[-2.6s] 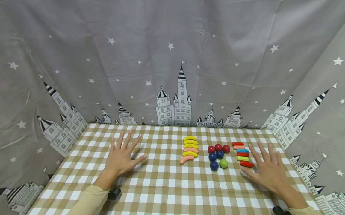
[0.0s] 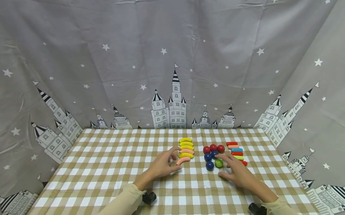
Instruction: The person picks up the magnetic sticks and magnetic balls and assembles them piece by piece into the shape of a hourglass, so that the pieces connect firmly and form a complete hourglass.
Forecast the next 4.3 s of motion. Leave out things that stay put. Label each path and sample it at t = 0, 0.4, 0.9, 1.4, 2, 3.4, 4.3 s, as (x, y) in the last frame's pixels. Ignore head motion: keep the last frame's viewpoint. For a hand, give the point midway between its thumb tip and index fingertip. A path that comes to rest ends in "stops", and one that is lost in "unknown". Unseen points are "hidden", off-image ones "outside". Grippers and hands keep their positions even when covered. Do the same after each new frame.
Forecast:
pink curved magnetic stick: (183, 159) (184, 160) (182, 164) (184, 165) (186, 166) (172, 172) (171, 174)
green magnetic ball: (219, 163) (219, 163) (220, 164) (220, 164) (220, 164) (216, 173) (191, 176)
left hand: (175, 157) (177, 158) (176, 163) (183, 164) (183, 167) (172, 169) (168, 172)
right hand: (210, 164) (210, 164) (211, 164) (211, 164) (211, 164) (208, 172) (183, 176)

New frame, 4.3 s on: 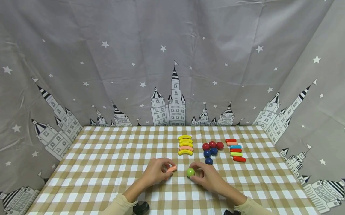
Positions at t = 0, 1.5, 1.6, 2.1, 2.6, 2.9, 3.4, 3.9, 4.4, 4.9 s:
pink curved magnetic stick: (170, 170) (174, 171) (174, 171) (167, 171) (162, 172) stops
green magnetic ball: (190, 173) (183, 169) (182, 169) (176, 168) (170, 168) stops
yellow curved magnetic stick: (185, 152) (185, 152) (185, 152) (185, 152) (185, 152) (185, 153) (185, 154) (185, 160) (190, 171) (189, 171)
left hand: (168, 168) (171, 169) (171, 170) (165, 169) (159, 171) (161, 169) (164, 167) stops
right hand: (183, 172) (175, 168) (175, 168) (179, 160) (181, 155) (180, 155) (181, 156) (182, 162) (186, 173) (181, 170)

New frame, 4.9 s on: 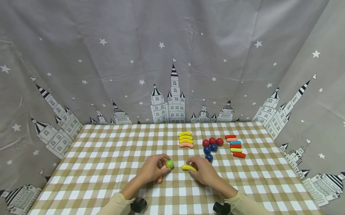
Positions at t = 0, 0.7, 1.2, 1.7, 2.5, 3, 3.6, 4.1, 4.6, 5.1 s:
pink curved magnetic stick: (162, 169) (162, 170) (162, 172) (163, 175) (165, 179) (170, 183) (172, 183) (172, 183) (176, 184) (176, 184)
yellow curved magnetic stick: (189, 167) (190, 166) (187, 165) (185, 163) (183, 162) stops
left hand: (164, 164) (164, 164) (165, 164) (166, 164) (168, 165) (167, 168) (168, 168) (168, 167) (170, 169) (175, 162)
right hand: (181, 167) (181, 166) (180, 165) (177, 163) (175, 162) (175, 161) (185, 158) (199, 157) stops

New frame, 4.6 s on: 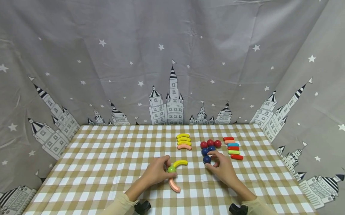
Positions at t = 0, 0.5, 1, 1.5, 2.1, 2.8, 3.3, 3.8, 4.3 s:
dark blue magnetic ball: (206, 159) (207, 160) (207, 160) (207, 160) (204, 162) (189, 162) (187, 162) stops
left hand: (168, 170) (173, 163) (178, 161) (176, 161) stops
right hand: (200, 159) (200, 159) (199, 159) (200, 160) (196, 161) (182, 161) stops

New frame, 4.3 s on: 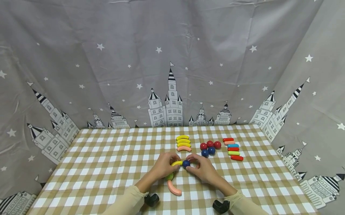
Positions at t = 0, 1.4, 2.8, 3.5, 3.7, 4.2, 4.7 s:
green magnetic ball: (169, 177) (163, 181) (164, 180) (164, 181) (164, 181) (165, 182) (167, 184)
yellow curved magnetic stick: (176, 163) (167, 165) stops
dark blue magnetic ball: (186, 164) (176, 163) stops
pink curved magnetic stick: (184, 148) (184, 150) (193, 166) (204, 171) (204, 171) (203, 171) (203, 168)
left hand: (174, 163) (164, 164) (172, 162) stops
right hand: (180, 163) (178, 151) (189, 169) (200, 172) (198, 169) (195, 170) (193, 167)

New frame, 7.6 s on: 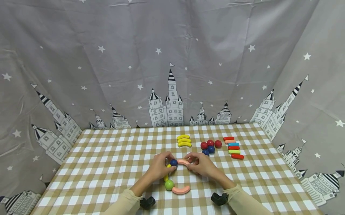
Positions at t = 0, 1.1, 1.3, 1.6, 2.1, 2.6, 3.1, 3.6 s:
pink curved magnetic stick: (181, 191) (186, 186) (187, 185) (187, 186) (189, 187) stops
green magnetic ball: (169, 185) (174, 185) (174, 185) (174, 185) (176, 188) (178, 191) stops
yellow curved magnetic stick: (166, 174) (168, 178) (167, 178) (167, 178) (168, 181) (168, 183) stops
dark blue magnetic ball: (174, 163) (170, 163) (170, 162) (170, 163) (169, 165) (169, 168) (169, 168) hidden
right hand: (179, 162) (183, 175) (183, 178) (183, 177) (192, 161) (203, 150) stops

